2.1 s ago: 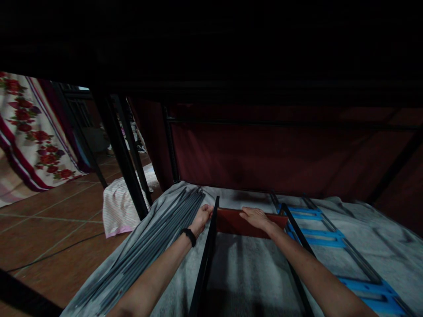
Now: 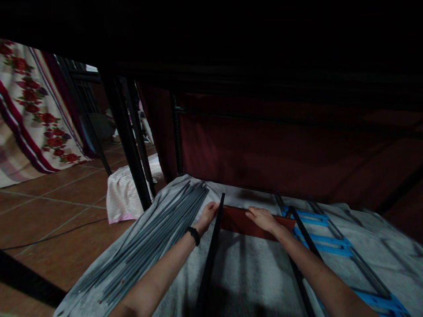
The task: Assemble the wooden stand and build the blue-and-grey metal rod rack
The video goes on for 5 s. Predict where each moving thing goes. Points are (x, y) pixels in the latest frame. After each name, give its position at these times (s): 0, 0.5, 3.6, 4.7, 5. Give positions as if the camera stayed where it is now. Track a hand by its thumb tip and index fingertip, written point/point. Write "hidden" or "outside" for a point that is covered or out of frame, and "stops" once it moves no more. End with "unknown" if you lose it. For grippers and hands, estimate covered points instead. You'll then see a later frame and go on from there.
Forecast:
reddish-brown wooden board: (255, 224) (255, 224) (270, 226) (265, 223) (266, 222)
black metal side frame: (213, 251) (213, 251) (220, 218) stops
black metal side frame: (307, 256) (307, 256) (307, 256) (308, 277) (308, 277)
small silver screw: hidden hidden (359, 247) (304, 220) (302, 219)
left hand: (221, 203)/(216, 210) (220, 206)/(217, 209) (309, 222)/(311, 213) (298, 223)/(301, 221) (297, 222)/(301, 220)
right hand: (247, 213)/(249, 216) (247, 213)/(249, 216) (368, 254)/(350, 248) (309, 220)/(306, 222) (307, 217)/(304, 220)

